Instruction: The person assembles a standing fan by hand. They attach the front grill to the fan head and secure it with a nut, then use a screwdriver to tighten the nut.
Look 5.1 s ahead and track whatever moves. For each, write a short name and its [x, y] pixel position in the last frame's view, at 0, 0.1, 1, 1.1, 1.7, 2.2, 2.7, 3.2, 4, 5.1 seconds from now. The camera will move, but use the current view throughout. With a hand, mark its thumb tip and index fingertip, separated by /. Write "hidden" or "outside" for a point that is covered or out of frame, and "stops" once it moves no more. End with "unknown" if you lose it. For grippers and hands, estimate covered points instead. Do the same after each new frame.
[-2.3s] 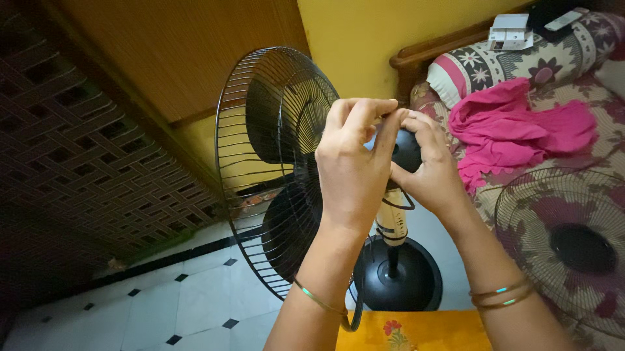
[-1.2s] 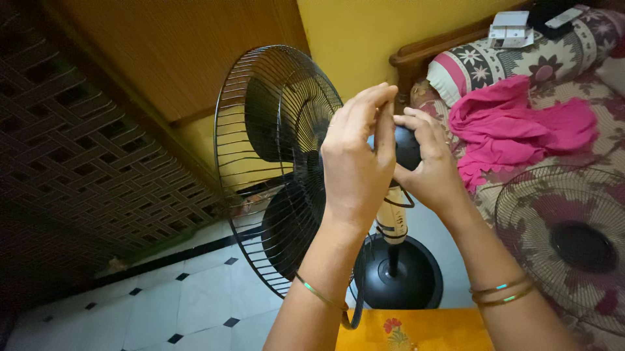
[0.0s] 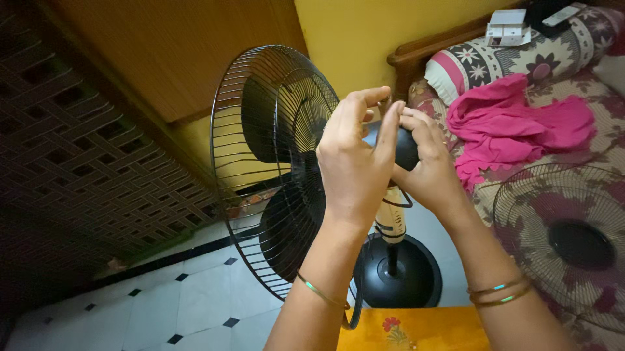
black standing fan: [312, 175] [312, 176] [312, 176] [312, 176] [311, 177] [312, 177] [313, 177] [316, 177] [316, 178] [327, 174]
small screwdriver: [387, 103] hidden hidden hidden hidden hidden hidden hidden hidden [208, 254]
left hand: [397, 107]/[382, 96] [395, 104]/[384, 96] [389, 105]/[383, 101] [390, 107]/[381, 97] [388, 109]/[385, 94] [393, 111]/[386, 94] [393, 111]/[389, 97] [396, 112]/[389, 95] [397, 117]/[394, 98] [232, 239]/[213, 220]

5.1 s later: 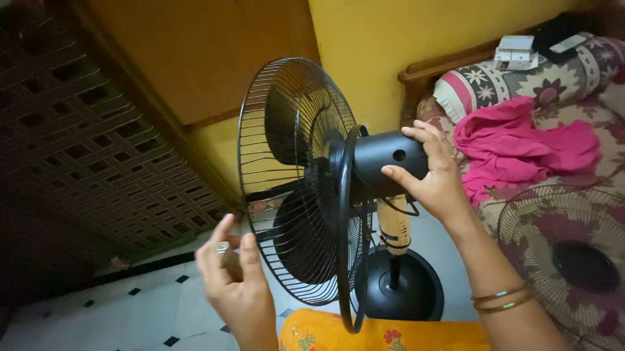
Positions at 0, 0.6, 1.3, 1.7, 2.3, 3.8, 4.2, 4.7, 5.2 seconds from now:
black standing fan: [337, 180] [345, 192] [340, 203] [379, 193] [391, 197] [386, 193] [403, 200] [389, 189] [392, 180]
small screwdriver: [224, 250] [333, 305] [269, 308] [249, 284] [344, 128] [330, 124] [347, 118] [338, 119] [335, 119]
left hand: [247, 236]/[229, 218] [348, 274]/[339, 251] [282, 292]/[288, 259] [259, 264]/[257, 224] [360, 109]/[352, 71] [352, 130]/[363, 88] [374, 123]/[383, 99] [367, 122]/[373, 86] [362, 118]/[367, 86]
right hand: [387, 171]/[408, 131] [407, 201]/[422, 161] [407, 246]/[422, 204] [512, 203]/[521, 167] [579, 183]/[588, 151] [437, 292]/[445, 269] [463, 277]/[483, 251] [424, 244]/[433, 223] [397, 220]/[414, 206]

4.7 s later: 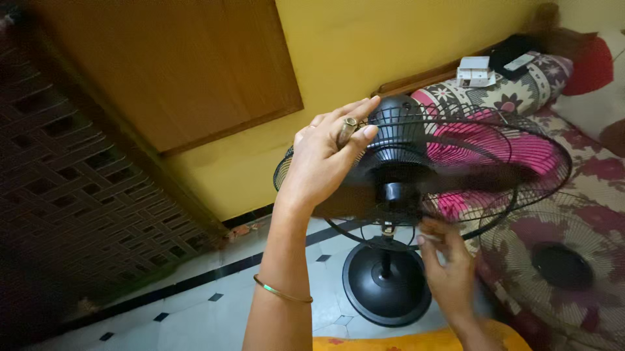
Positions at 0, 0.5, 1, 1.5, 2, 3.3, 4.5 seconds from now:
black standing fan: [395, 187] [389, 183] [390, 180] [391, 179] [390, 181] [401, 181] [402, 176]
small screwdriver: [347, 131] [343, 131] [356, 140] [362, 151] [339, 190] [337, 198] [352, 198]
left hand: [373, 131]/[374, 103] [368, 128]/[368, 102] [375, 128]/[370, 98] [360, 133]/[366, 104] [344, 182]/[330, 156] [341, 189]/[331, 165] [358, 193]/[355, 179]
right hand: [421, 239]/[427, 220] [393, 222]/[406, 207] [402, 212]/[409, 207] [403, 208]/[411, 204] [395, 212]/[409, 203] [410, 198]/[421, 201] [423, 202]/[414, 211]

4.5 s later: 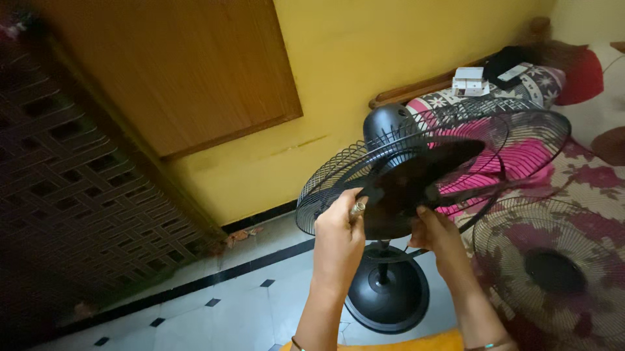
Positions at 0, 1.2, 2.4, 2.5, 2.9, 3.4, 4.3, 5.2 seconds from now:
small screwdriver: [357, 208] [404, 153] [389, 171] [372, 167] [272, 147] [363, 156] [367, 161] [356, 293]
left hand: [363, 203]/[360, 190] [413, 153]/[400, 116] [393, 169]/[407, 121] [384, 174]/[410, 126] [307, 142]/[327, 87] [370, 143]/[373, 129] [372, 148]/[377, 145] [377, 307]/[408, 253]
right hand: [424, 210]/[415, 220] [413, 216]/[424, 219] [418, 222]/[431, 218] [421, 221]/[425, 219] [425, 229]/[433, 226] [403, 257]/[407, 264] [471, 239]/[461, 230] [408, 306]/[408, 285]

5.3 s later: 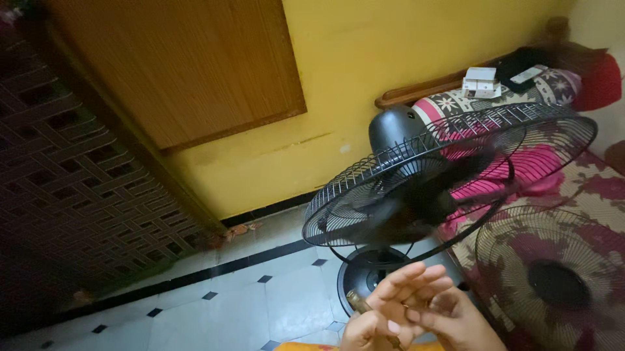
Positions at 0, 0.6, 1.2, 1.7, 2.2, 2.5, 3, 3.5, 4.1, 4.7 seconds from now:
small screwdriver: [363, 308] [351, 304] [408, 176] [407, 176] [407, 177] [403, 182] [401, 189] [391, 191] stops
left hand: [385, 328]/[422, 267] [359, 262]/[378, 226] [427, 167]/[399, 131] [423, 167]/[404, 131] [410, 173]/[406, 131] [409, 176]/[403, 133] [424, 174]/[401, 137] [420, 174]/[398, 140] stops
right hand: [417, 316]/[412, 296] [436, 283]/[438, 249] [443, 282]/[445, 254] [421, 231]/[474, 191] [440, 209]/[499, 185] [478, 212]/[479, 183] [482, 286]/[490, 266] [485, 276]/[502, 254] [482, 282]/[495, 258] [479, 281]/[493, 258]

